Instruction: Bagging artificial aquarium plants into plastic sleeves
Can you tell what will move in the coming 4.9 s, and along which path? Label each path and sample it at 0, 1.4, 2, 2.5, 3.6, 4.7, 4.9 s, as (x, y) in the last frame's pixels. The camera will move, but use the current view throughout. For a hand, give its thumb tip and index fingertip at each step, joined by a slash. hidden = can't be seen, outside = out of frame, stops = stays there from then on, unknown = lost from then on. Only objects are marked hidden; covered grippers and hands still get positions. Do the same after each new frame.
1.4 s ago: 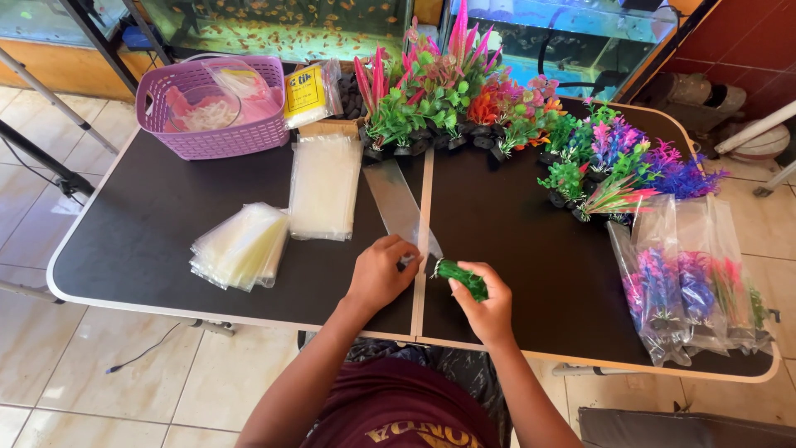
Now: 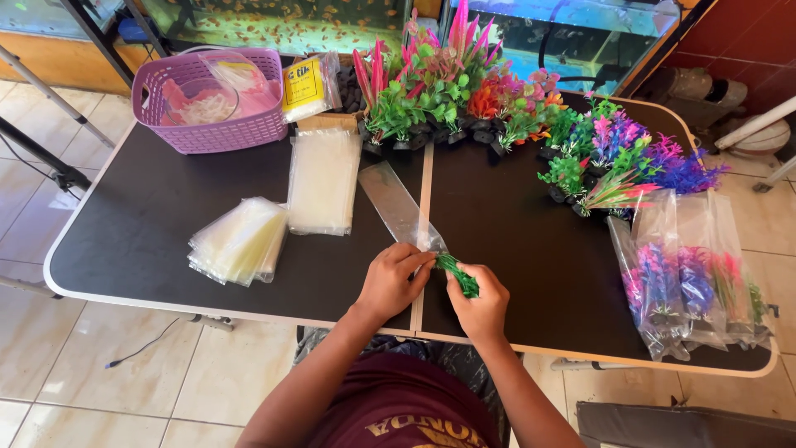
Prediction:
green artificial aquarium plant: (458, 273) (454, 268) (452, 275) (452, 271) (447, 271) (438, 270) (435, 271)
long clear plastic sleeve: (399, 209) (400, 222) stops
left hand: (431, 262)/(433, 258) (441, 308)/(443, 246) (444, 279)/(446, 258) (449, 284)/(445, 257) (434, 272)/(447, 253) (438, 271)/(444, 258) (442, 273)/(443, 259)
right hand: (451, 272)/(458, 266) (451, 277)/(462, 263) (445, 279)/(454, 270) (454, 277)/(462, 266) (453, 277)/(460, 268) (445, 279)/(444, 272) (444, 277)/(442, 269)

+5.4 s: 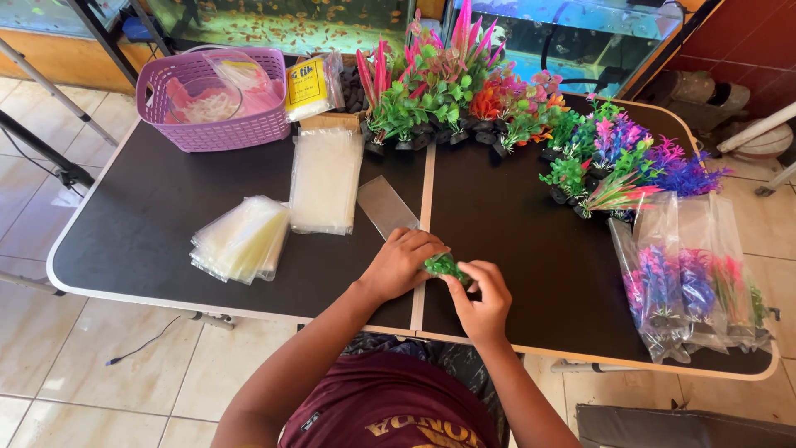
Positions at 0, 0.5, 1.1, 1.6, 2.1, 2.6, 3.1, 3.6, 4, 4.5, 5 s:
green artificial aquarium plant: (438, 264) (436, 269) (435, 270) (421, 254) (415, 243) (435, 259) (439, 260) (438, 258) (436, 263) (430, 267) (403, 238)
left hand: (444, 272)/(443, 253) (451, 283)/(449, 260) (450, 285)/(448, 261) (447, 279)/(446, 260) (450, 283)/(450, 258) (437, 261)/(445, 243) (436, 260)/(446, 246) (439, 262)/(445, 245) (449, 275)/(447, 254) (447, 276)/(443, 257) (446, 285)/(446, 271)
right hand: (448, 276)/(460, 265) (448, 276)/(448, 264) (449, 275)/(446, 271) (435, 281)/(438, 268) (422, 289)/(433, 259) (455, 270)/(455, 257) (456, 275)/(470, 252) (453, 269)/(455, 263) (451, 271)/(453, 268) (437, 278)/(437, 271) (413, 295)/(433, 278)

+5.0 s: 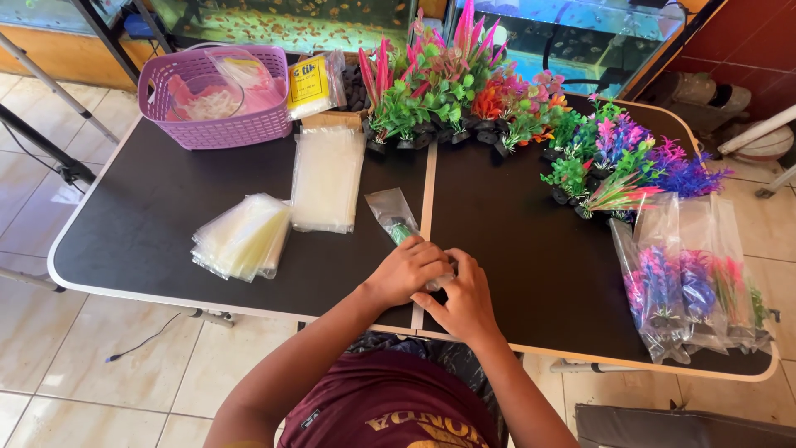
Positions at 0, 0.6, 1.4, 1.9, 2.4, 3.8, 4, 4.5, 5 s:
green artificial aquarium plant: (404, 238) (427, 247) (410, 237) (412, 233) (412, 233) (388, 221) (384, 222) (385, 220) (392, 228)
left hand: (446, 285)/(447, 271) (409, 241)/(413, 245) (411, 219)/(412, 220) (430, 232)/(424, 231) (431, 235)/(421, 229) (376, 209)/(365, 213) (373, 209)/(362, 212) (374, 210)/(364, 211) (384, 219)/(376, 213)
right hand: (413, 295)/(433, 278) (463, 266)/(453, 249) (453, 278)/(441, 262) (430, 281)/(429, 266) (436, 287)/(430, 271) (467, 279)/(450, 258) (450, 275)/(453, 274) (473, 273)/(463, 250) (469, 265)/(477, 255)

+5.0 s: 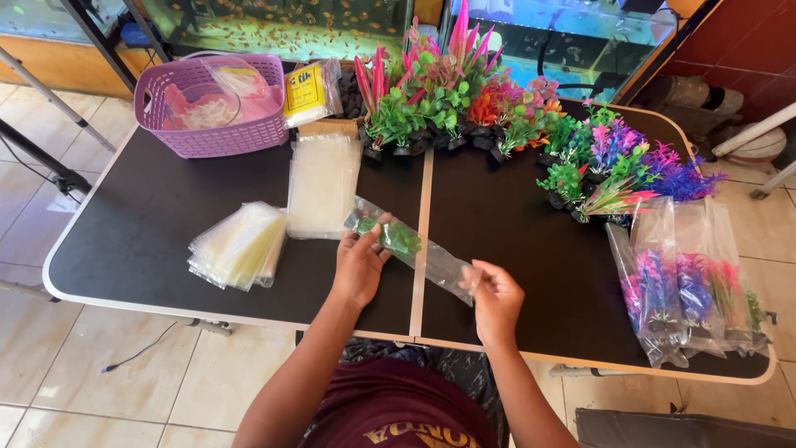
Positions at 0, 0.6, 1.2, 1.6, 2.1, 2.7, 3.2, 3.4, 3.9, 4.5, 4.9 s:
green artificial aquarium plant: (388, 234) (388, 236) (376, 241) (377, 239) (376, 241) (387, 242) (413, 254) (416, 261) (420, 252) stops
long clear plastic sleeve: (414, 250) (413, 248) (406, 253) (409, 251) (410, 252) (414, 251) (440, 256) (441, 260) (445, 250) stops
left hand: (380, 226)/(372, 219) (370, 223)/(368, 224) (363, 231)/(359, 226) (361, 229)/(358, 231) (363, 229)/(361, 229) (370, 234)/(364, 222) (391, 248)/(373, 228) (394, 251)/(375, 228) (424, 266)/(417, 237) (425, 272)/(424, 240) (426, 274)/(414, 237)
right hand: (466, 271)/(473, 260) (474, 268)/(479, 259) (473, 268)/(475, 263) (477, 269)/(481, 255) (489, 265)/(490, 259) (462, 274)/(488, 247) (500, 267)/(520, 255) (505, 269)/(530, 257) (407, 301)/(426, 252) (427, 282)/(442, 239) (466, 251)/(493, 221)

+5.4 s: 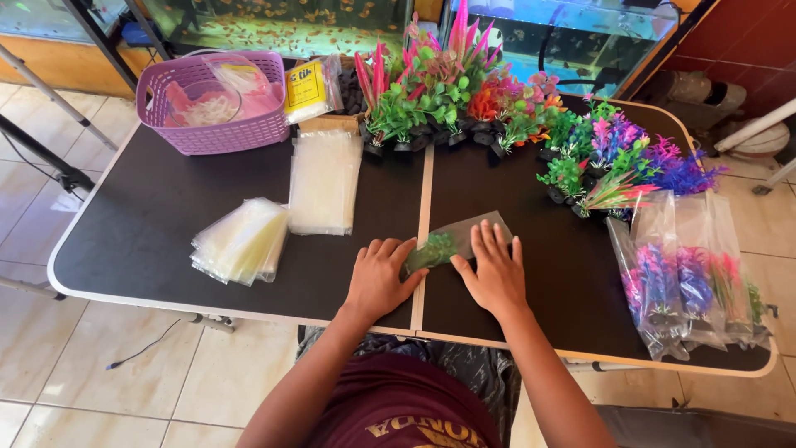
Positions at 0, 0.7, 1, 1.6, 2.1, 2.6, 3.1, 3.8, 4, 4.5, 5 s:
green artificial aquarium plant: (430, 250) (439, 264) (436, 252) (443, 253) (470, 248) (587, 255) (689, 276) stops
long clear plastic sleeve: (448, 244) (454, 251) (440, 226) (434, 226) (465, 216) (595, 222) (696, 250) (689, 254) stops
left hand: (423, 274)/(414, 241) (438, 284)/(430, 259) (453, 272)/(436, 242) (427, 245)/(428, 242) (420, 258)/(417, 242) (425, 264)/(421, 248) (425, 266)/(421, 250) (430, 269)/(425, 251) (431, 271)/(426, 253) (384, 248)/(384, 246) (268, 230)/(271, 223)
right hand: (452, 258)/(474, 229) (500, 247)/(504, 225) (453, 278)/(475, 233) (446, 281)/(463, 242) (452, 272)/(487, 236) (566, 276)/(614, 250) (659, 275)/(719, 258) (522, 275)/(536, 257) (476, 262)/(476, 252) (464, 269)/(467, 260) (463, 272)/(466, 262)

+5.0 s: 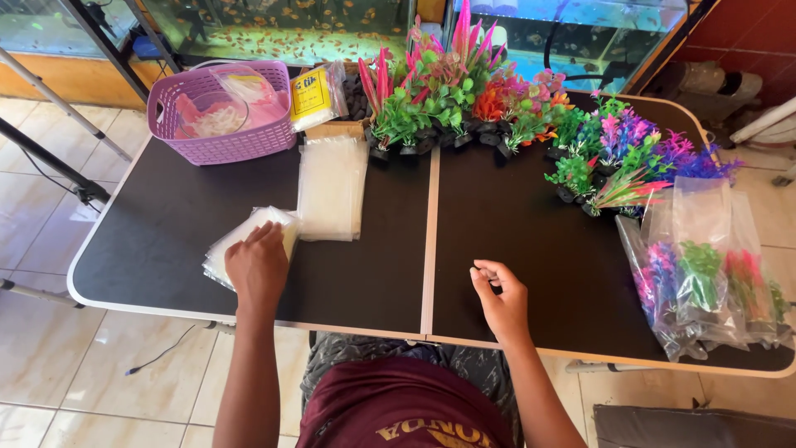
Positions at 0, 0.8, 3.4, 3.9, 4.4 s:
small clear plastic sleeve: hidden (359, 220) (473, 234) (474, 233) (463, 226)
left hand: (277, 235)/(280, 228) (353, 221)/(356, 214) (483, 233)/(480, 232) (482, 231)/(479, 231) (462, 220)/(465, 216)

